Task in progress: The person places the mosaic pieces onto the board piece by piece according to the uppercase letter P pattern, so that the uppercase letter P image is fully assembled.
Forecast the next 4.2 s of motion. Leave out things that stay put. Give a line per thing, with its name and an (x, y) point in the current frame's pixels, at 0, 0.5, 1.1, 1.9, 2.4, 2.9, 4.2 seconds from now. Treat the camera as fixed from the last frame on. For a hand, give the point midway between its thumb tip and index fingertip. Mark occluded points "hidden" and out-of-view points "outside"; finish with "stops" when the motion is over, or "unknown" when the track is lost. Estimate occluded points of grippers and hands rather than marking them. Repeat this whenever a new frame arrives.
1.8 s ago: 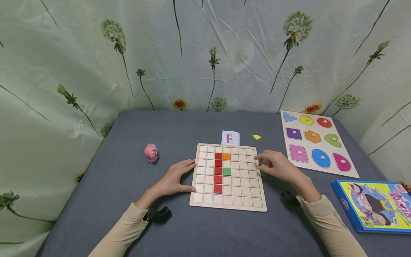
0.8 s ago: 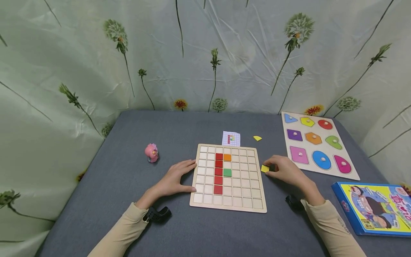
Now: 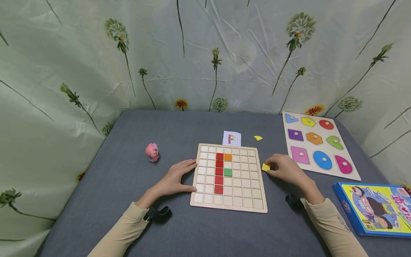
yellow square mosaic tile: (266, 167) (263, 166) (252, 164) (243, 165) (238, 165) stops
right hand: (265, 169) (262, 168) (252, 166) (241, 166) (236, 167) (235, 167) (248, 147)

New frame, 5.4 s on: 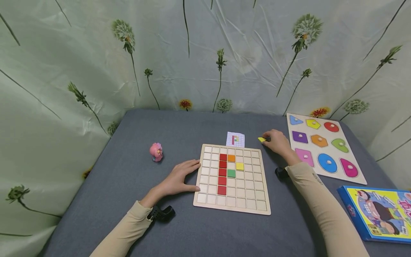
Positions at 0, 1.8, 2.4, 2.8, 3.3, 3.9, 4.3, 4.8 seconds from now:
yellow quarter-circle mosaic tile: (262, 139) (263, 147) (258, 150) (253, 152) (248, 154) (244, 156) (241, 158) (239, 159)
right hand: (262, 139) (263, 148) (256, 152) (252, 154) (246, 156) (242, 159) (239, 161) (238, 160)

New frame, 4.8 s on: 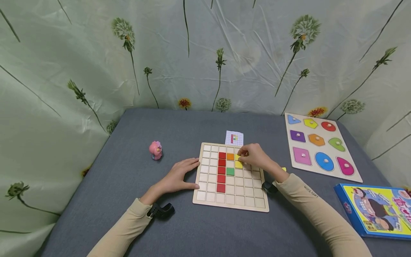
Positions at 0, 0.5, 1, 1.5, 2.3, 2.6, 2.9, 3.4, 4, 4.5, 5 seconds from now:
yellow quarter-circle mosaic tile: (284, 169) (284, 169) (284, 169) (284, 169) (284, 169) (283, 170) (284, 171) (282, 172) (275, 171) (267, 172) (261, 173)
right hand: (237, 159) (240, 158) (248, 159) (258, 161) (275, 165) (279, 169) (280, 173) (280, 173) (274, 173) (265, 173) (258, 174)

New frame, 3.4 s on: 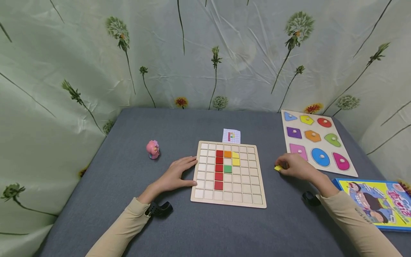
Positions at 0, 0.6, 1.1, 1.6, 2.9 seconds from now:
yellow quarter-circle mosaic tile: (278, 168) (272, 168) (264, 169) (258, 169) (239, 173)
right hand: (277, 170) (271, 169) (262, 170) (255, 171) (237, 174)

